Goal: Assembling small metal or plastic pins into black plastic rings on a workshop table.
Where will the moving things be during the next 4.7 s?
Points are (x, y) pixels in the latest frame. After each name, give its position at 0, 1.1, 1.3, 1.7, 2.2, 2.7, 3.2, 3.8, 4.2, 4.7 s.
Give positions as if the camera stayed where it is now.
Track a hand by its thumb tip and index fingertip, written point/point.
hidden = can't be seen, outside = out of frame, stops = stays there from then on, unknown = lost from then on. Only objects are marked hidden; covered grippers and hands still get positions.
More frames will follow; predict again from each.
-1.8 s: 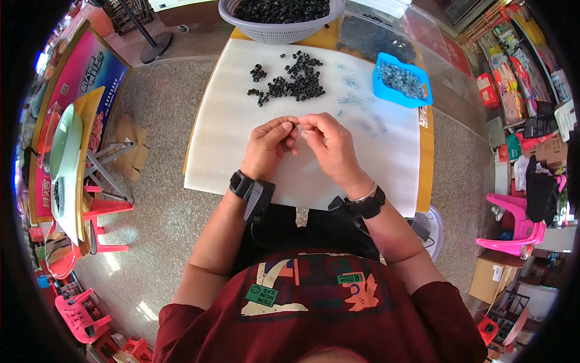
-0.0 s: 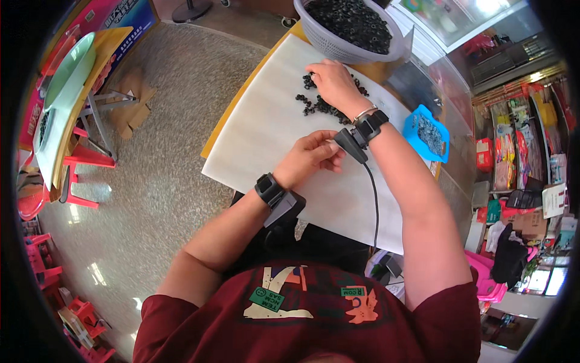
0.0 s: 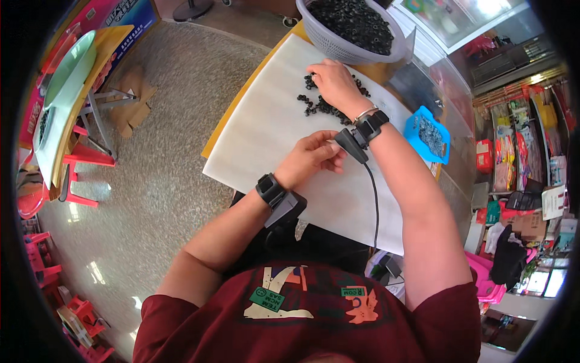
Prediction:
small black plastic ring: (312, 74) (320, 134) (323, 136) (313, 130) (315, 128) (310, 125) (323, 144) hidden hidden hidden
small translucent pin: hidden hidden hidden hidden hidden hidden (372, 151) (348, 153) (343, 148) (347, 156)
left hand: (335, 144)/(341, 138) (316, 128)/(325, 131) (317, 129)/(327, 133) (308, 126)/(318, 127) (309, 123)/(319, 124) (307, 121)/(316, 123) (323, 132)/(329, 141) (341, 154)/(344, 154) (341, 153)/(342, 156) (341, 153)/(341, 159)
right hand: (318, 75)/(313, 73) (365, 164)/(367, 159) (373, 159)/(373, 156) (375, 157)/(375, 155) (371, 154)/(372, 153) (370, 154)/(372, 151) (375, 156)/(376, 153) (352, 158)/(351, 155) (350, 151)/(351, 161) (356, 158)/(356, 161)

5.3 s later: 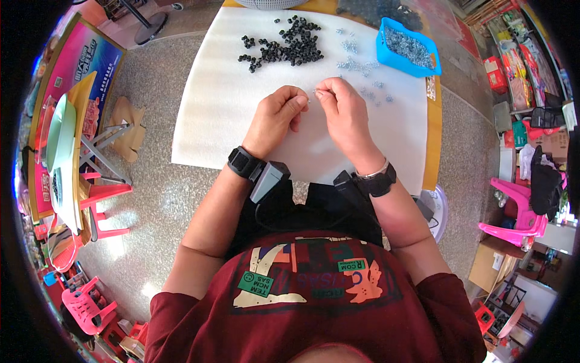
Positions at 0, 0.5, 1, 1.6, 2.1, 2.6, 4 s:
small translucent pin: (316, 92) (312, 94) (308, 95) (304, 97) hidden hidden hidden
left hand: (303, 98)/(306, 103) (299, 94)/(303, 99) (293, 93)/(302, 88) (294, 99)/(302, 89) (295, 101)/(303, 92) (295, 98)/(303, 90) (296, 94)/(305, 88)
right hand: (320, 94)/(323, 92) (322, 99)/(323, 94) (315, 100)/(318, 96) (313, 97)/(314, 94) (318, 89)/(321, 90) (316, 68)/(315, 67) (319, 95)/(318, 89)

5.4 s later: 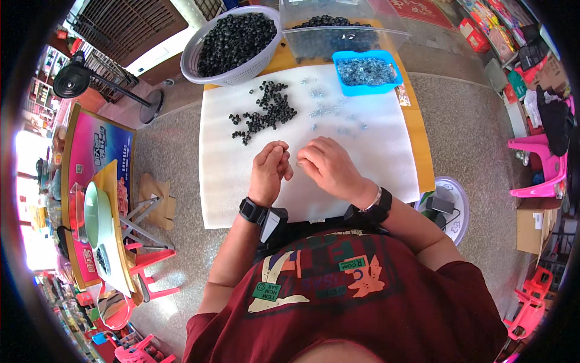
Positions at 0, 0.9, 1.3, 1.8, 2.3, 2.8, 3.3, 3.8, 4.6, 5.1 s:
blue plastic basket of pins: (367, 73) (367, 73) (367, 73) (367, 73) (367, 73) (366, 73) (359, 70) (347, 68) (345, 74) (357, 69)
heap of translucent blue pins: hidden hidden hidden hidden hidden hidden hidden (336, 80) (325, 101) (323, 102)
right hand: (303, 162)/(305, 159) (343, 34)/(346, 20) (326, 180)/(317, 172) (351, 109)/(345, 102) (356, 82)/(356, 62) (388, 67)/(393, 73) (384, 66)/(390, 75) (373, 59)/(379, 64) (367, 54)/(368, 56) (387, 56)/(391, 59)

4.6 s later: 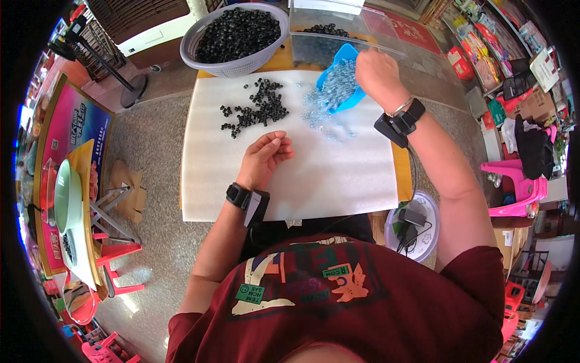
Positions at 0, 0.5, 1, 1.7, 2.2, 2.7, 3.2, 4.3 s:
blue plastic basket of pins: (342, 82) (352, 80) (365, 92) stops
right hand: (364, 67)/(364, 69) (381, 71)/(383, 75) (386, 95)/(385, 104) (391, 113)/(379, 124) (346, 138)/(343, 129) (315, 131)/(309, 114) (370, 138)/(375, 126) (384, 143)/(384, 139)

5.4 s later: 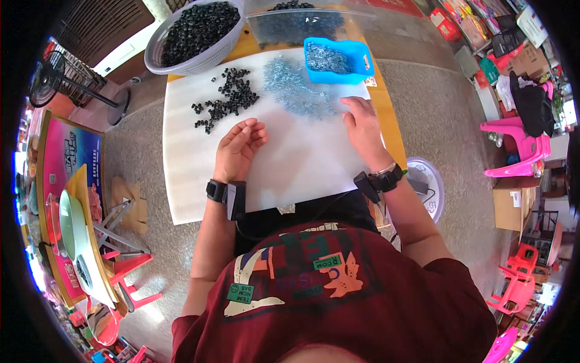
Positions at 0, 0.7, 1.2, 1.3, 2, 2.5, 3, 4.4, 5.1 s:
handful of black plastic rings: (231, 100) (231, 100) (231, 100) (231, 100) (231, 100) (237, 102) (248, 102) (250, 98) (248, 91)
left hand: (246, 128)/(254, 122) (247, 127)/(256, 120) (249, 128)/(257, 121) (249, 127)/(258, 121) (186, 101)/(194, 97) (220, 109)/(203, 97) (239, 97)/(228, 81) (251, 92)/(233, 72) (242, 78)/(245, 82)
right hand: (348, 116)/(344, 104) (326, 128)/(320, 124) (325, 136)/(318, 128) (327, 135)/(321, 129) (277, 116)/(271, 112) (234, 78)/(232, 65) (243, 89)/(234, 85) (259, 108)/(262, 97) (245, 96)/(246, 90)

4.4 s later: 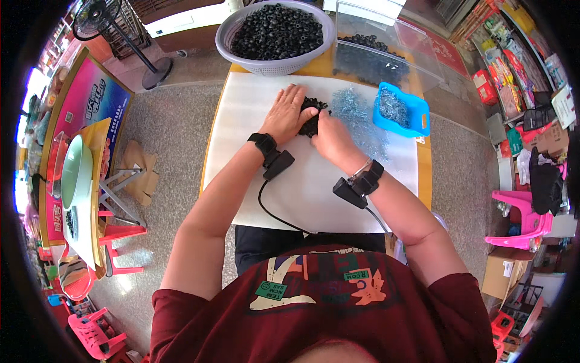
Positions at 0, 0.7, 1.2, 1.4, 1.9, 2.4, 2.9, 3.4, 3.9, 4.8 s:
handful of black plastic rings: (311, 118) (311, 111) (317, 65) (310, 25) hidden hidden hidden hidden hidden hidden
handful of black plastic rings: hidden hidden hidden (314, 114) (314, 114) (314, 114) (313, 119) (306, 110) (309, 76) hidden
left hand: (316, 114)/(302, 87) (311, 97)/(311, 101) (317, 44)/(316, 53) (304, 7)/(311, 18) (273, 18)/(284, 23) (304, 155)/(289, 121) (310, 136)/(299, 109) (305, 118)/(301, 112) (308, 81)/(309, 79) (252, 20)/(248, 28)
right hand: (318, 132)/(323, 121) (308, 115)/(309, 109) (313, 69)/(311, 63) (310, 32)/(305, 32) (330, 72)/(330, 79) (321, 96)/(317, 93) (323, 110)/(310, 104) (313, 119)/(307, 106) (311, 85)/(308, 77) (284, 10)/(291, 10)

